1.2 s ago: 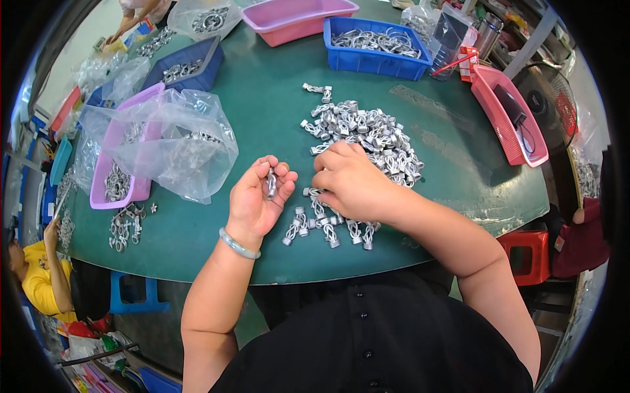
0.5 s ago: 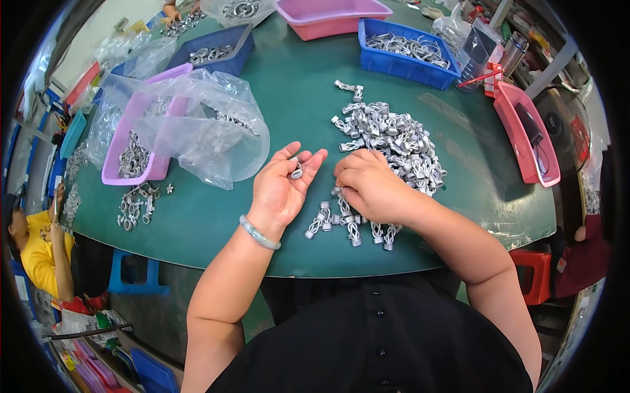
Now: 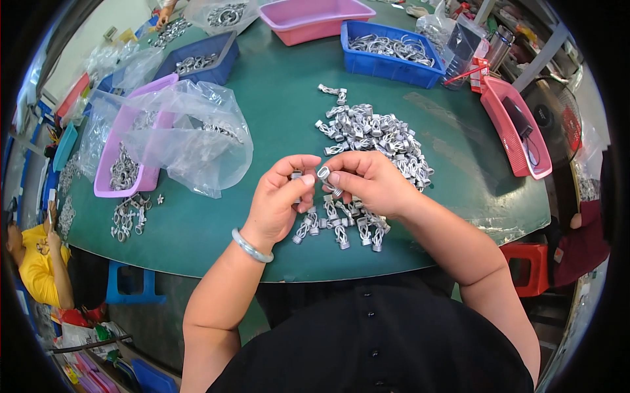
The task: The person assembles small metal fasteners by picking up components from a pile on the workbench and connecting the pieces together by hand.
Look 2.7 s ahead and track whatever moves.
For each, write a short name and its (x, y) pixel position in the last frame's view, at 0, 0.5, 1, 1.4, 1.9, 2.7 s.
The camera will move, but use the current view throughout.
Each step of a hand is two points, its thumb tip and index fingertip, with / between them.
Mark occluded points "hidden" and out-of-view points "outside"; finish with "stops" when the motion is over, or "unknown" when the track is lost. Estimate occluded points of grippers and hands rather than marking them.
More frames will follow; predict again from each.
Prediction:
small silver metal clasp: (296, 179) (300, 182) (298, 181) (298, 181) (302, 185) (305, 207)
left hand: (307, 177)/(314, 161) (317, 180)/(321, 167) (314, 180)/(316, 165) (314, 184)/(312, 170) (320, 185)/(325, 172) (317, 180)/(321, 183)
right hand: (332, 177)/(322, 179) (335, 197)/(320, 178) (338, 198)/(330, 174) (342, 194)/(342, 181) (346, 190)/(345, 176) (341, 172)/(337, 150)

